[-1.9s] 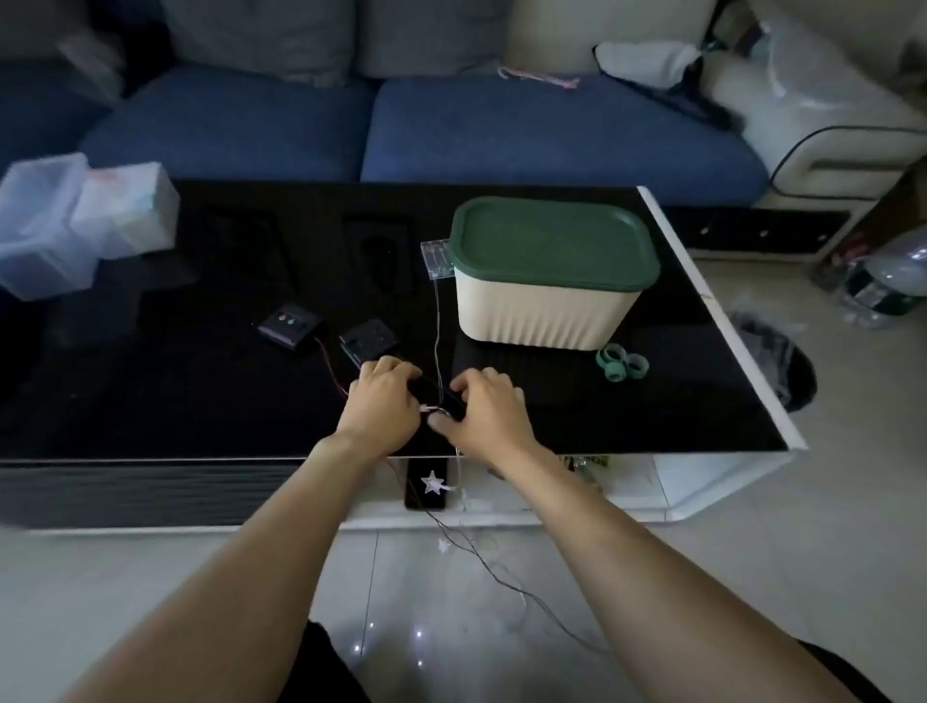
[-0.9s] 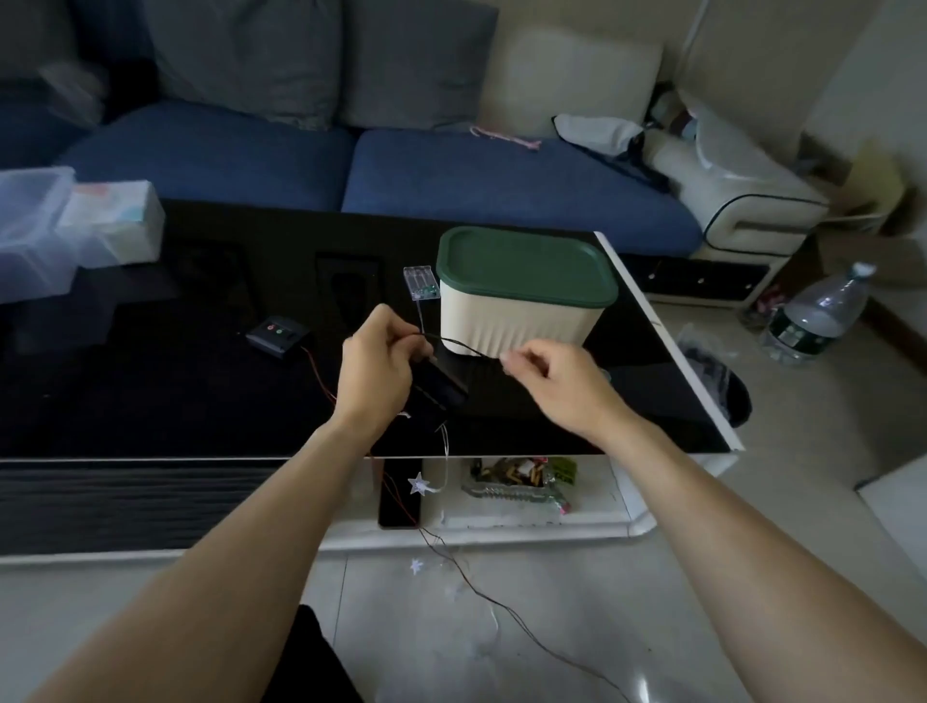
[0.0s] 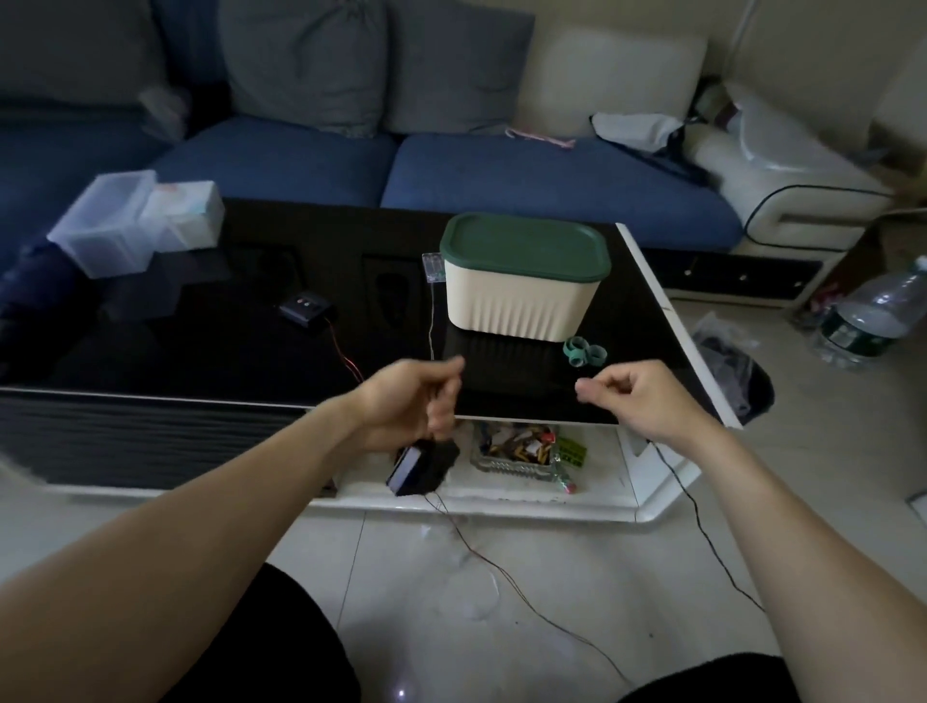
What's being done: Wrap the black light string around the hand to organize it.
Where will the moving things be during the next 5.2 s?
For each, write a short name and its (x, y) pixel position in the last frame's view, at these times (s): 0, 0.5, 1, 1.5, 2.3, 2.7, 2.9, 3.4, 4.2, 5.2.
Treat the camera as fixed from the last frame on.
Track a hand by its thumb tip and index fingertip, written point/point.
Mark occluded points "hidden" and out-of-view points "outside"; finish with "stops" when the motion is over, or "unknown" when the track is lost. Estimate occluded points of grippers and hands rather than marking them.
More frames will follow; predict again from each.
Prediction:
black light string with battery box: (420, 465) (456, 418) (465, 455) (454, 495) (450, 479) (452, 464) (454, 451) (466, 470) (451, 493) (444, 458)
left hand: (460, 365)/(447, 390) (449, 323)/(473, 320) (484, 359)/(508, 387) (508, 423)/(527, 467) (475, 391)/(476, 410) (452, 365)/(478, 381) (457, 358)/(487, 371) (497, 398)/(520, 420) (505, 428)/(528, 468) (465, 368)/(463, 381)
right hand: (576, 380)/(575, 395) (514, 433)/(517, 455) (490, 436)/(489, 445) (497, 441)/(496, 443) (544, 419)/(579, 463) (531, 427)/(542, 455) (499, 439)/(513, 466) (486, 433)/(489, 434) (509, 428)/(510, 437) (518, 390)/(510, 400)

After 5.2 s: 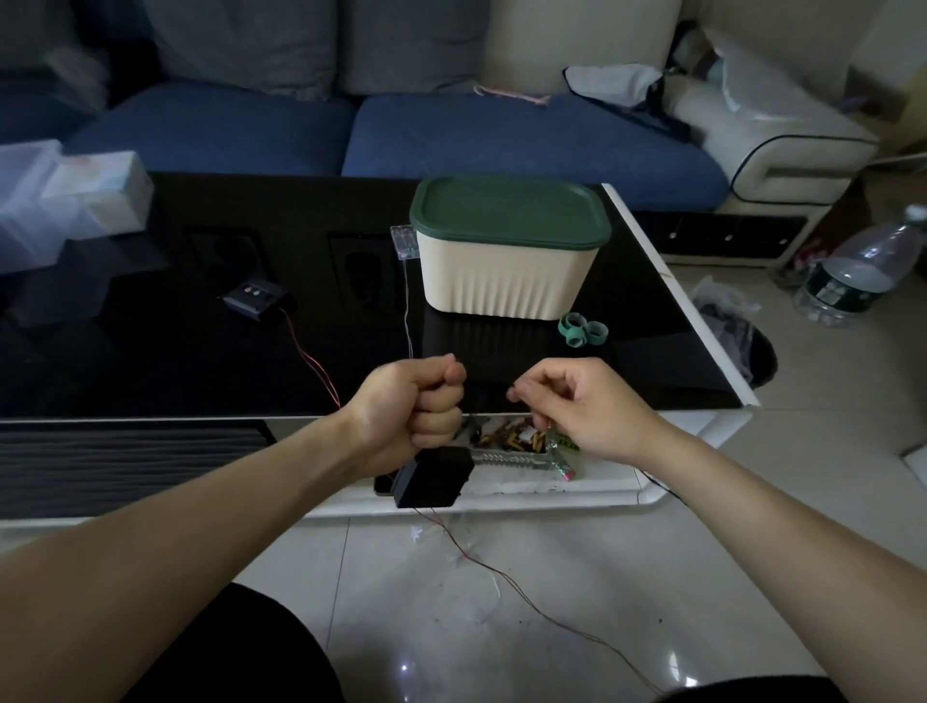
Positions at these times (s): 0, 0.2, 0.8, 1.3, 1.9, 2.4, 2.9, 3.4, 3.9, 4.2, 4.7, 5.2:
black light string with battery box: (433, 475) (423, 427) (423, 466) (455, 514) (458, 465) (422, 439) (421, 441) (433, 486) (448, 514) (437, 479) (435, 448) (448, 512)
left hand: (450, 362)/(450, 381) (411, 334)/(420, 346) (476, 379)/(481, 394) (505, 431)/(516, 474) (466, 384)/(482, 403) (423, 347)/(431, 366) (402, 338)/(434, 353) (472, 381)/(496, 446) (490, 424)/(513, 467) (450, 359)/(459, 384) (421, 338)/(458, 353) (488, 376)/(534, 450)
right hand: (516, 386)/(507, 398) (545, 404)/(551, 435) (457, 506)/(492, 525) (495, 446)/(536, 439) (556, 425)/(581, 458) (535, 410)/(562, 457) (503, 449)/(511, 469) (437, 459)/(443, 471) (499, 430)/(502, 436) (525, 412)/(521, 438) (465, 485)/(492, 513) (469, 430)/(487, 444)

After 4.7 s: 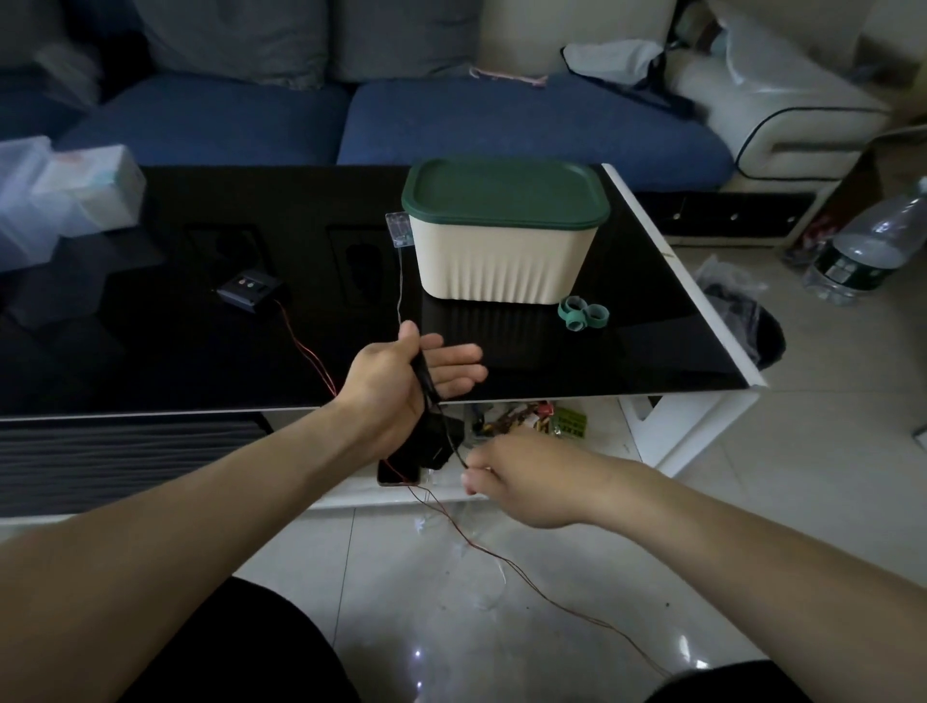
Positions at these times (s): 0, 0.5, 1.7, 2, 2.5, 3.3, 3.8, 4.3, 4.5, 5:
black light string with battery box: (432, 436) (445, 500) (453, 434) (405, 430) (418, 452) (422, 492) (410, 423) (428, 431) (430, 489) (418, 495)
left hand: (414, 324)/(453, 339) (484, 361)/(532, 435) (438, 340)/(425, 356) (389, 314)/(386, 331) (437, 329)/(469, 366) (472, 399)/(448, 425) (386, 324)/(388, 335) (427, 333)/(457, 358) (487, 373)/(510, 433) (484, 388)/(477, 426)
right hand: (463, 472)/(492, 500) (465, 417)/(484, 430) (554, 416)/(563, 438) (547, 418)/(573, 443) (442, 508)/(437, 517) (520, 396)/(543, 419) (516, 408)/(524, 453) (429, 493)/(455, 514) (461, 428)/(468, 453) (528, 391)/(549, 420)

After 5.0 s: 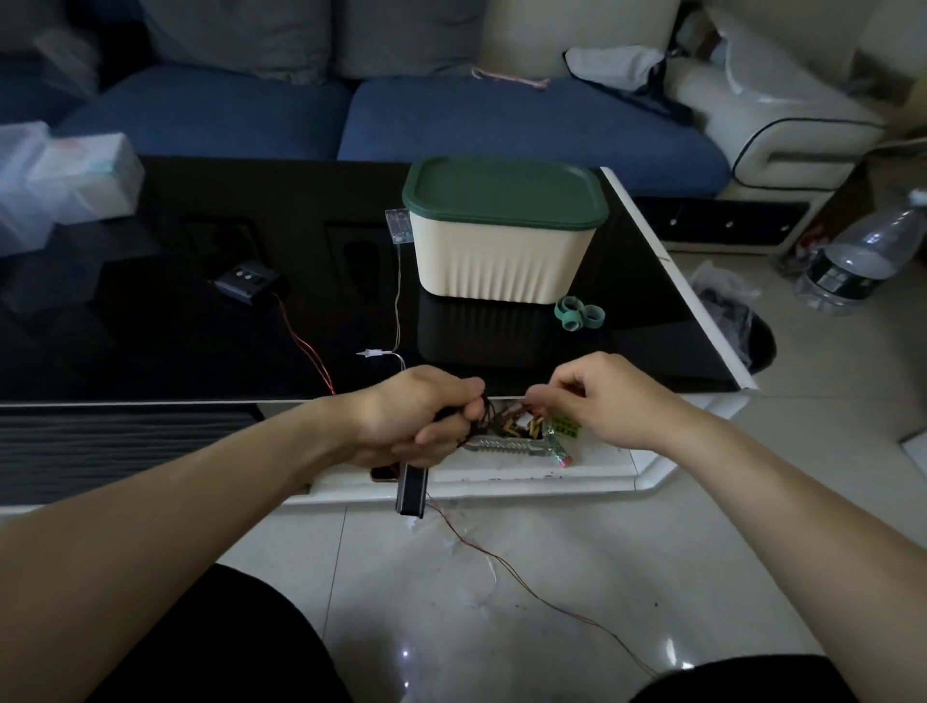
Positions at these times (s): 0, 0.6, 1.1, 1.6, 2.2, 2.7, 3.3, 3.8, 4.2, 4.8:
black light string with battery box: (413, 487) (399, 422) (442, 460) (421, 484) (433, 441) (430, 500) (430, 518) (424, 465) (440, 465) (420, 510)
left hand: (480, 383)/(473, 420) (387, 305)/(413, 319) (484, 386)/(499, 415) (482, 394)/(475, 421) (440, 356)/(477, 348) (477, 416)/(476, 437) (481, 439)/(490, 470) (439, 363)/(464, 377) (482, 389)/(491, 420) (499, 389)/(470, 480)
right hand: (524, 387)/(543, 417) (529, 425)/(542, 458) (465, 410)/(445, 426) (511, 385)/(518, 419) (476, 459)/(486, 469) (440, 459)/(484, 470) (506, 395)/(526, 401) (491, 453)/(493, 474) (439, 459)/(464, 491) (443, 469)/(457, 473)

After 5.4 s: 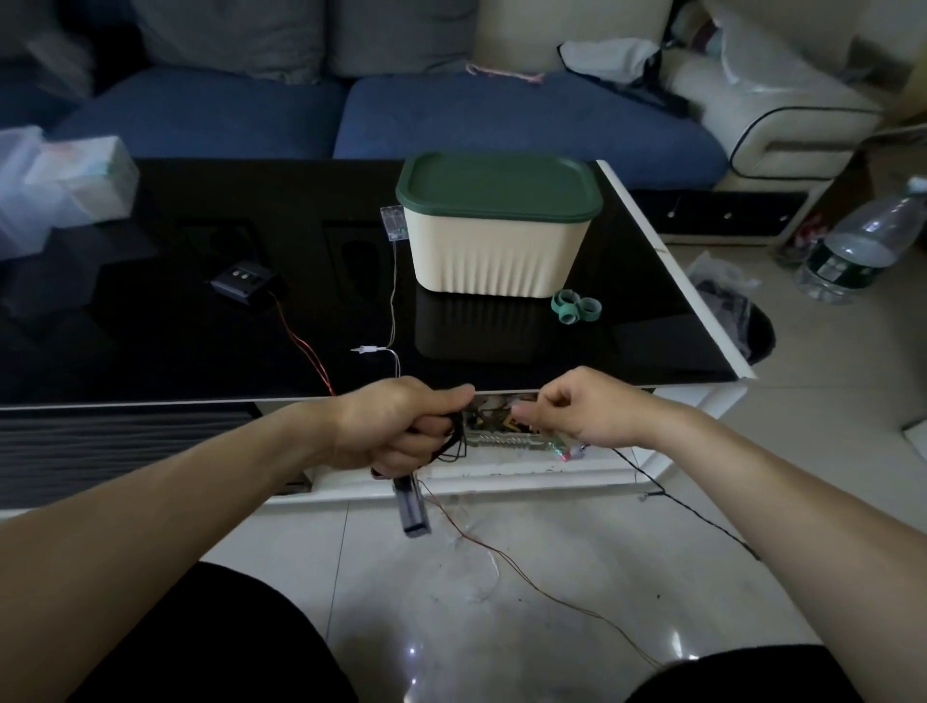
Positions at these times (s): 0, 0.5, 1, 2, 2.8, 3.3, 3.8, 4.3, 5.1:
black light string with battery box: (411, 500) (422, 451) (418, 445) (439, 435) (448, 481) (422, 443) (436, 450) (445, 505) (434, 486)
left hand: (474, 387)/(413, 416) (422, 313)/(396, 364) (414, 333)/(408, 354) (424, 322)/(466, 351) (487, 373)/(498, 412) (422, 321)/(431, 347) (453, 343)/(483, 370) (501, 395)/(509, 453) (467, 354)/(493, 418)
right hand: (506, 405)/(551, 434) (523, 418)/(559, 467) (544, 427)/(560, 455) (474, 532)/(494, 548) (516, 391)/(519, 417) (507, 488)/(508, 505) (434, 514)/(461, 538) (483, 415)/(521, 432) (484, 387)/(485, 414)

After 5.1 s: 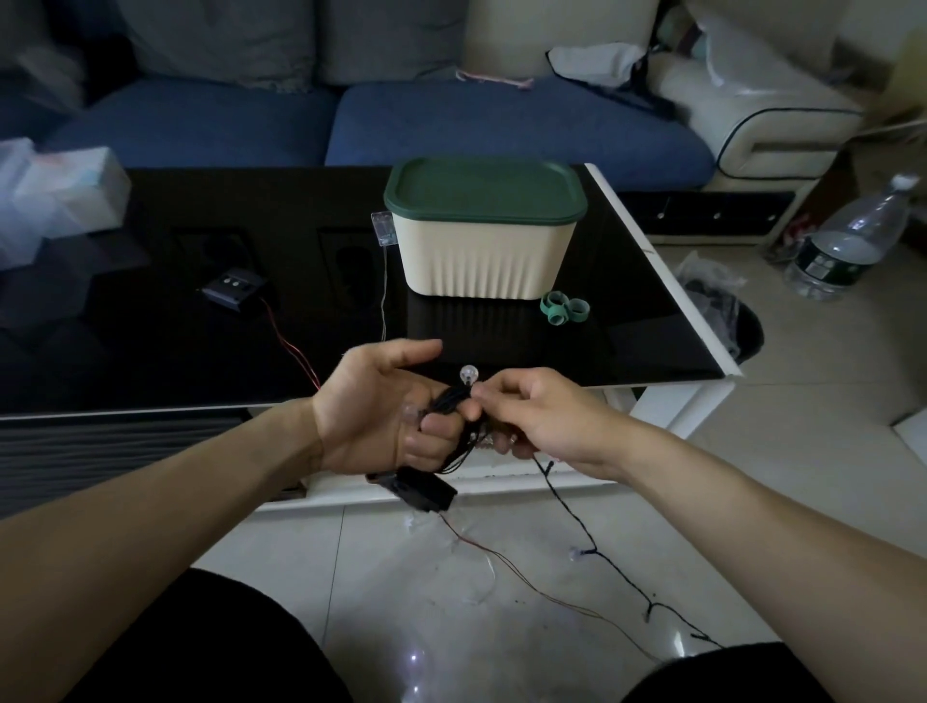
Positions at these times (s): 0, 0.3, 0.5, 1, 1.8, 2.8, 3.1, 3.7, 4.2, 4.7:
black light string with battery box: (422, 487) (478, 469) (454, 456) (454, 478) (419, 478) (405, 465) (440, 437) (450, 500) (422, 476) (425, 495)
left hand: (451, 356)/(478, 419) (487, 396)/(517, 390) (475, 371)/(493, 391) (464, 351)/(487, 420) (453, 359)/(439, 378) (416, 321)/(411, 368) (457, 366)/(464, 394) (500, 430)/(490, 464) (470, 397)/(441, 418) (474, 403)/(472, 429)
right hand: (470, 389)/(471, 415) (486, 349)/(499, 394) (491, 357)/(484, 393) (474, 380)/(495, 401) (500, 378)/(510, 402) (487, 472)/(540, 502) (447, 460)/(457, 490) (468, 451)/(500, 441) (482, 399)/(510, 407) (477, 380)/(504, 413)

